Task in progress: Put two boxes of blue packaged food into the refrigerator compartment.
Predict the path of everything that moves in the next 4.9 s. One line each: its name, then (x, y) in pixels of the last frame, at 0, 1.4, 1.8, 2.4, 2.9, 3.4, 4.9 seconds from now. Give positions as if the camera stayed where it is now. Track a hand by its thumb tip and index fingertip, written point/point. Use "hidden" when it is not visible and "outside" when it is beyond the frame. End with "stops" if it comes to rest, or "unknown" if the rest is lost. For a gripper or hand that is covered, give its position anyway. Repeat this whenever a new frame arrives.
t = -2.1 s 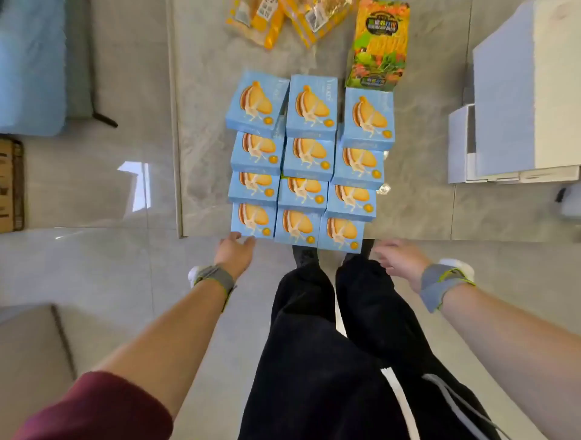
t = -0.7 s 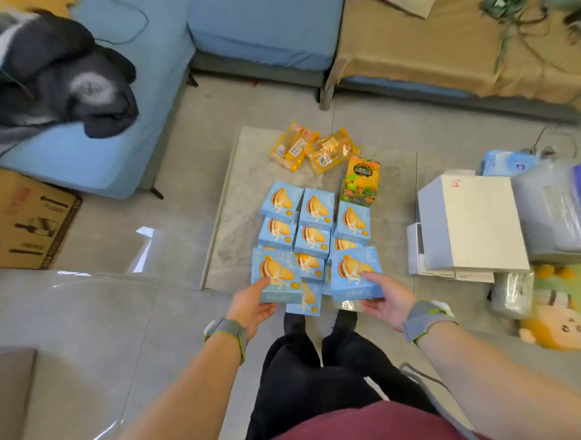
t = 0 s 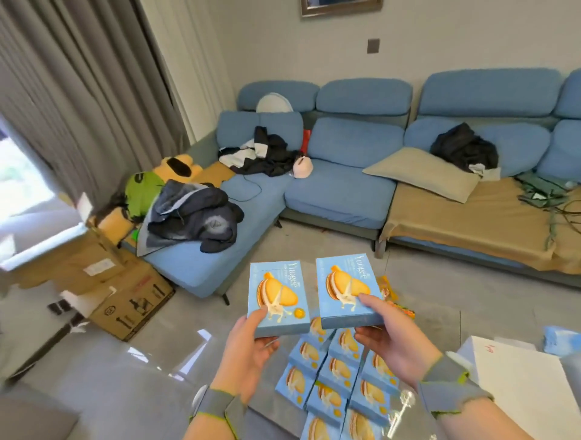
light blue Yuogee snack box: (278, 296) hidden hidden outside outside outside outside
light blue Yuogee snack box: (349, 289) outside outside outside outside outside outside
right hand: (358, 297)/(355, 301) outside outside outside outside outside outside

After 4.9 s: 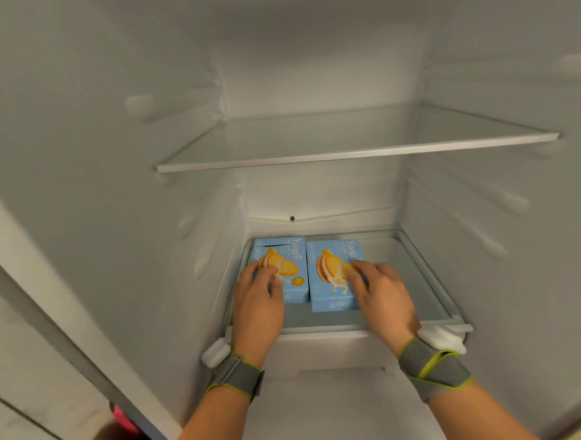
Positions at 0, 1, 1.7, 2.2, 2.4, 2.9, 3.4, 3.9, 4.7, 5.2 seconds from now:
left hand: (273, 280)/(277, 270) (289, 312)/(272, 287) (297, 400)/(282, 360) outside outside unknown
right hand: (352, 275)/(351, 265) (373, 307)/(378, 282) (386, 400)/(392, 353) outside outside unknown

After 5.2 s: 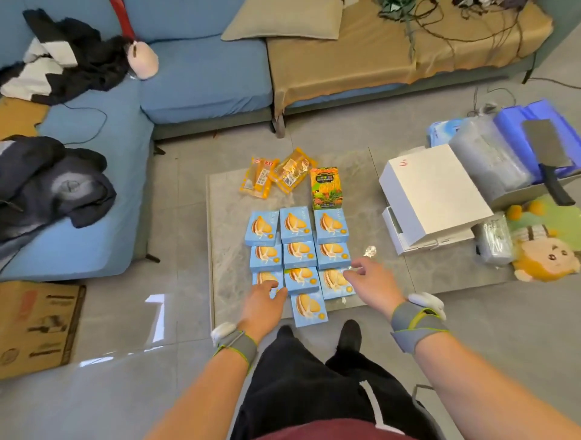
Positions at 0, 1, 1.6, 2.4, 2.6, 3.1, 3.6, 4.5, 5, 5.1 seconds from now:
light blue snack box with green tape: (301, 278) (301, 278) (299, 278) (284, 251) (273, 220) (246, 149) (62, 174) hidden hidden hidden
light blue Yuogee snack box: (309, 308) (309, 308) (302, 310) (327, 261) (328, 235) (347, 144) (293, 109) hidden hidden hidden
left hand: (285, 291)/(278, 287) (293, 281)/(289, 290) (289, 285)/(287, 289) (272, 259)/(272, 263) (260, 232)/(261, 236) (236, 187)/(237, 181) (58, 275)/(70, 230) unknown
right hand: (344, 273)/(348, 268) (318, 309)/(324, 315) (304, 311)/(309, 318) (331, 266)/(338, 270) (334, 242)/(340, 245) (369, 157)/(364, 160) (341, 138)/(321, 139) unknown

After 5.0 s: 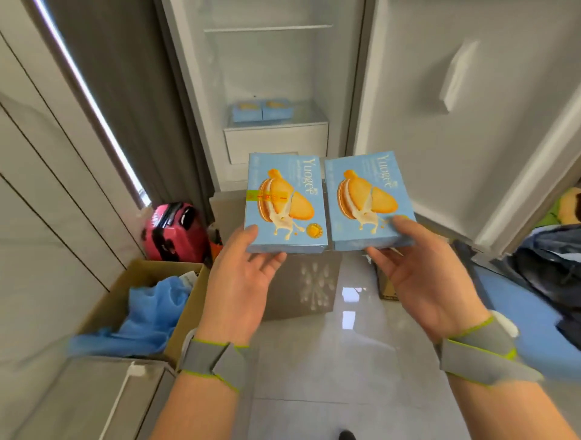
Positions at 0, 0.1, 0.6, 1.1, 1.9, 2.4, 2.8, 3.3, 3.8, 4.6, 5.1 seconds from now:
light blue snack box with green tape: (286, 201) (283, 187) (290, 126) (250, 109) (250, 96) (249, 100) (251, 98) (250, 96) (248, 98) stops
light blue Yuogee snack box: (369, 200) (361, 185) (345, 129) (301, 104) (302, 91) (301, 86) (307, 100) (306, 105) stops
left hand: (258, 231)/(265, 221) (256, 217)/(261, 207) (269, 150)/(275, 142) (238, 124)/(239, 122) (240, 102)/(242, 101) (244, 102)/(236, 97) (245, 94)/(245, 98) (245, 91)/(243, 97) (245, 92)/(237, 96) (246, 100)/(233, 101) (255, 109)/(243, 107)
right hand: (394, 220)/(381, 214) (383, 204)/(373, 198) (364, 137)/(358, 136) (313, 108)/(310, 111) (309, 89)/(309, 96) (307, 85)/(310, 89) (314, 95)/(319, 95) (313, 103)/(320, 100) (315, 104)/(318, 104) (303, 121)/(310, 109) (299, 121)/(304, 109)

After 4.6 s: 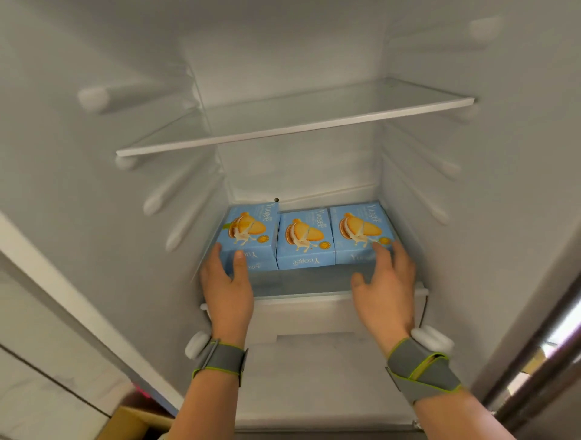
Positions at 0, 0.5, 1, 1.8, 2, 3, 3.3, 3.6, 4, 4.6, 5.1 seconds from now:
left hand: (238, 248)/(218, 242) (253, 277)/(233, 262) (236, 358)/(229, 329) outside unknown
right hand: (360, 280)/(375, 249) (354, 295)/(364, 261) (331, 396)/(348, 355) unknown

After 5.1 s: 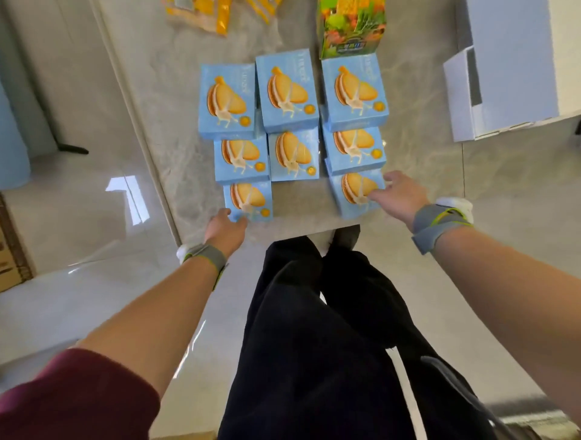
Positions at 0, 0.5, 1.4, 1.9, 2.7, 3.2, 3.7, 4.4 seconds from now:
light blue Yuogee snack box: (249, 199) (259, 198) (266, 197) (250, 225) hidden hidden hidden hidden
light blue Yuogee snack box: (358, 191) (343, 193) (339, 194) (344, 212) hidden hidden hidden hidden
left hand: (245, 218)/(229, 213) (264, 200)/(255, 208) (271, 197)/(267, 205) (255, 231)/(252, 229) unknown
right hand: (369, 192)/(383, 177) (342, 199)/(350, 201) (328, 192)/(339, 201) (347, 222)/(351, 221) unknown

